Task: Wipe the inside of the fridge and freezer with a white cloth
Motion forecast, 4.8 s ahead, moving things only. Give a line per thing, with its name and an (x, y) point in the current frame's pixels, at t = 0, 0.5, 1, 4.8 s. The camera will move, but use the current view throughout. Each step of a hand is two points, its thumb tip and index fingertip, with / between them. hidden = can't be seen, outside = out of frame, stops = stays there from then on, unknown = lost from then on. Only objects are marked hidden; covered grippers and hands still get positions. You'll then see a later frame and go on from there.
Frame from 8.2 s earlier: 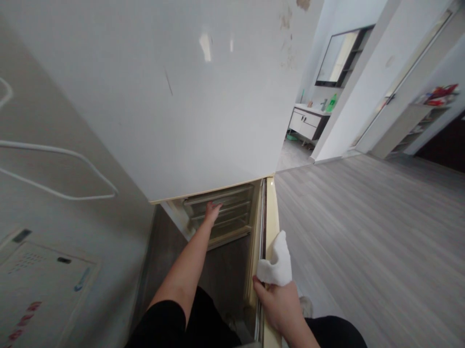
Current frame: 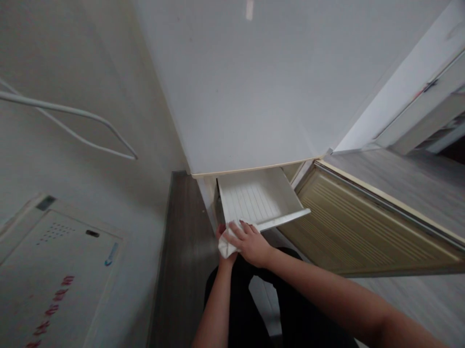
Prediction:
white cloth: (227, 243) (307, 206) (281, 191) (312, 212)
left hand: (241, 234)/(225, 225) (244, 236)/(224, 225) (243, 237)/(223, 225) (237, 239)/(234, 236)
right hand: (239, 246)/(227, 231) (304, 213)/(303, 203) (285, 198)/(279, 187) (312, 209)/(294, 206)

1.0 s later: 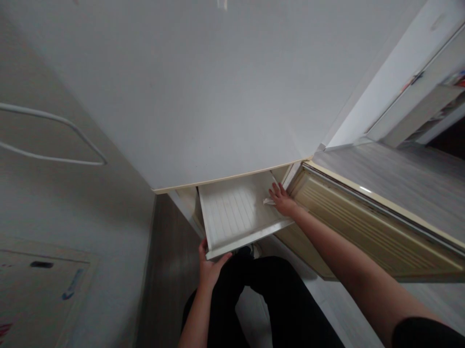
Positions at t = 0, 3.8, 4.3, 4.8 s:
white cloth: (271, 196) (305, 218) (304, 220) (292, 223)
left hand: (228, 251)/(207, 239) (223, 253)/(219, 250) stops
right hand: (275, 204)/(268, 192) (304, 215)/(285, 212) (301, 218)/(285, 214) (290, 222)/(278, 219)

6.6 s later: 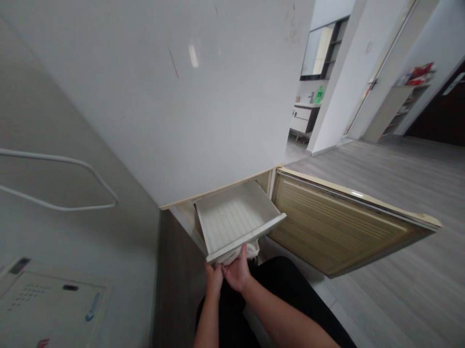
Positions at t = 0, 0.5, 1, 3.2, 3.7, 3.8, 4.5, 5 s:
white cloth: (241, 253) (254, 249) (268, 245) hidden (263, 273) (257, 272) (256, 284) (258, 271)
white plastic freezer drawer: (237, 219) (237, 219) (237, 219) (238, 218) (240, 219) (240, 219) (236, 201) (232, 196)
left hand: (216, 260)/(213, 255) (216, 272)/(211, 268) (215, 271)/(210, 267) (222, 267)/(211, 261) (237, 259)/(234, 252) (240, 254)/(239, 248) (229, 210)/(232, 214) (232, 198)/(232, 196)

